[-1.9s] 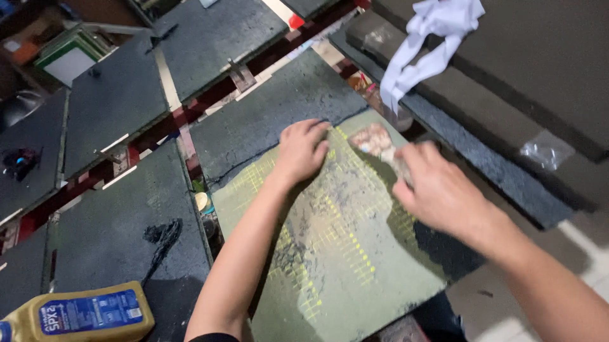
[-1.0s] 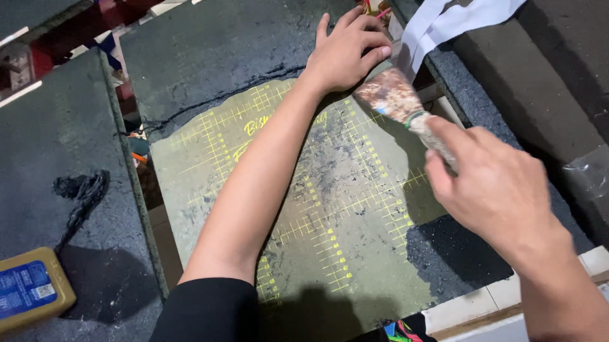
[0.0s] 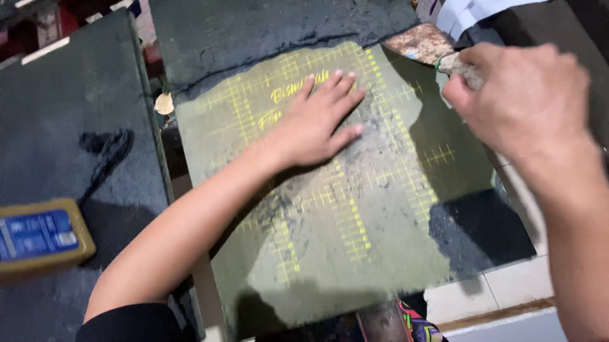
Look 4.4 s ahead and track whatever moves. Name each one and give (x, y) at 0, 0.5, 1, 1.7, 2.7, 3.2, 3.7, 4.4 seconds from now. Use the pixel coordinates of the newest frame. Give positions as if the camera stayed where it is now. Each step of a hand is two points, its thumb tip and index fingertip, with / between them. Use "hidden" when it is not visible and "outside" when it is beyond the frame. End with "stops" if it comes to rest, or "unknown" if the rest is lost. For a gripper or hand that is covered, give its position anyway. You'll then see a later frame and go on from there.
rusty metal paint scraper: (443, 60) (504, 101) (481, 103) (464, 120) (499, 139) (490, 134) (600, 117) (574, 132)
left hand: (363, 124)/(365, 86) (436, 224)/(443, 167) (425, 240)/(442, 208) (415, 225)/(431, 204) (414, 218)/(436, 199) (418, 224)/(441, 203) (427, 239)/(433, 199) (415, 275)/(427, 219)
right hand: (455, 79)/(468, 55) (607, 74)/outside (496, 27)/(480, 35) (447, 64)/(432, 48) (522, 82)/(466, 57) (508, 54)/(473, 53) outside outside/(580, 60)

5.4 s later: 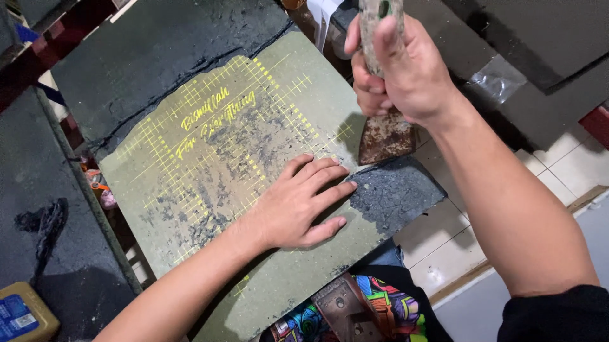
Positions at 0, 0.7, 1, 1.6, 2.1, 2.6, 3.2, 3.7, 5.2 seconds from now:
rusty metal paint scraper: (385, 95) (403, 101) (403, 91) (388, 103) (393, 106) (396, 95) (413, 106) (353, 98) (355, 119)
left hand: (348, 220)/(353, 187) (344, 224)/(354, 192) (346, 223)/(354, 191) (346, 224)/(352, 194) (345, 227)/(352, 196) (346, 224)/(352, 194) (345, 227)/(354, 197) (324, 185)/(327, 179) (329, 207)/(341, 172)
right hand: (387, 30)/(352, 57) (413, 3)/(389, 40) outside/(392, 31) (386, 38)/(357, 60) (408, 18)/(370, 50) (398, 17)/(371, 41) (440, 12)/(406, 40) (342, 5)/(320, 48) (344, 53)/(327, 80)

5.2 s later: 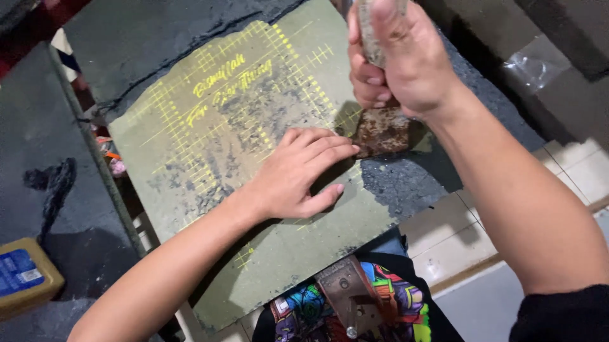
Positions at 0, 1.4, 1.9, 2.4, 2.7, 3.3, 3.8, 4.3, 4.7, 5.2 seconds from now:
rusty metal paint scraper: (382, 90) (377, 97) (424, 74) (423, 79) (399, 87) (403, 91) (440, 72) (427, 91) (434, 95) (411, 84)
left hand: (342, 186)/(357, 151) (345, 195)/(362, 158) (341, 182)/(350, 150) (352, 200)/(366, 164) (343, 188)/(347, 175) (345, 186)/(358, 166) (379, 196)/(376, 155) (397, 211)/(393, 161) (393, 207)/(393, 166) (387, 208)/(380, 164)
right hand: (381, 10)/(354, 45) (369, 27)/(347, 55) outside/(425, 4) outside/(427, 32) outside/(393, 61) outside/(384, 28) outside/(452, 40) outside/(426, 43) outside/(448, 63) outside/(410, 29)

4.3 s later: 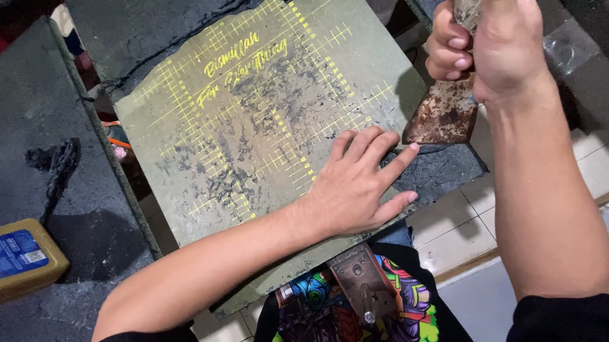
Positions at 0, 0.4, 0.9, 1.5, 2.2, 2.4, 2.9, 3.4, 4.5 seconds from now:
rusty metal paint scraper: (457, 72) (463, 78) (443, 64) (435, 74) (437, 57) (410, 77) (410, 82) (445, 69) (406, 86)
left hand: (414, 198)/(411, 148) (410, 195)/(411, 152) (403, 195)/(398, 150) (388, 189)/(382, 144) (388, 188)/(386, 154) (390, 190)/(394, 154) (393, 195)/(402, 163) (394, 194)/(399, 165) (355, 160)/(373, 138)
right hand: outside/(458, 22) outside/(479, 44) outside/(444, 6) outside/(423, 6) outside/(442, 8) outside/(394, 8) outside/(396, 11) outside/(465, 11) outside/(387, 20)

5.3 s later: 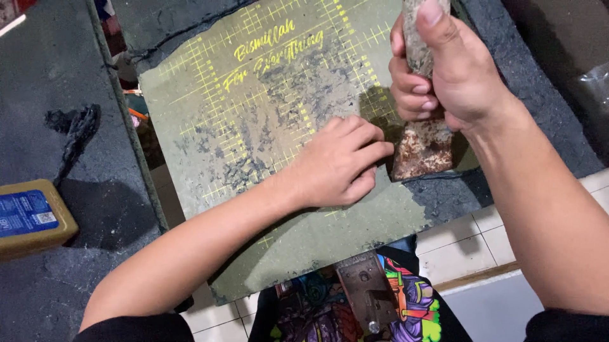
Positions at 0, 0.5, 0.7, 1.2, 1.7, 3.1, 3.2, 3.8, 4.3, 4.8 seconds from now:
rusty metal paint scraper: (423, 103) (477, 90) (506, 90) (503, 118) hidden (499, 115) (495, 120) (479, 110) (483, 122) (530, 88)
left hand: (372, 170)/(390, 151) (381, 183)/(397, 156) (403, 227)/(418, 171) (404, 252)/(417, 180) (416, 232)/(423, 167) (441, 234)/(436, 185) (440, 235)/(436, 188) (439, 237)/(436, 183) (439, 233)/(430, 193) (435, 235)/(437, 198)
right hand: (425, 7)/(398, 52) outside/(505, 16) outside (531, 62)/(526, 60) unknown

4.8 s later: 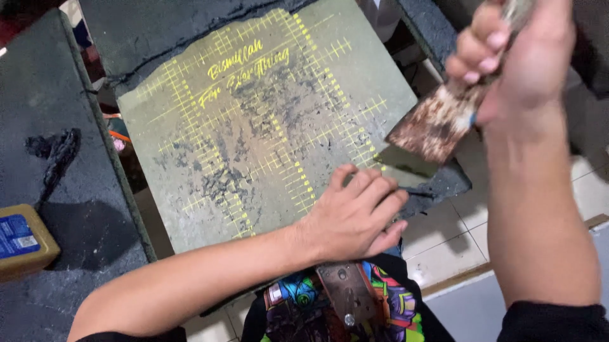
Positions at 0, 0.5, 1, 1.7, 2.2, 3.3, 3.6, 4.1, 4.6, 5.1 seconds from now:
rusty metal paint scraper: (466, 85) (417, 108) (415, 121) (422, 100) (407, 120) (414, 133) (404, 125) (412, 110) (420, 110) (404, 119)
left hand: (405, 227)/(402, 191) (390, 236)/(383, 171) (383, 238)/(389, 198) (378, 232)/(368, 184) (385, 238)/(377, 192) (388, 246)/(386, 199) (388, 249)/(389, 211) (393, 244)/(389, 188) (386, 238)/(386, 195) (387, 238)/(390, 208)
right hand: outside/(488, 20) (416, 19)/(406, 46) (399, 42)/(404, 74) outside/(415, 27) (412, 36)/(386, 68) (406, 80)/(387, 98) (391, 43)/(385, 73) (393, 34)/(377, 30) (437, 15)/(395, 5) (420, 18)/(372, 30)

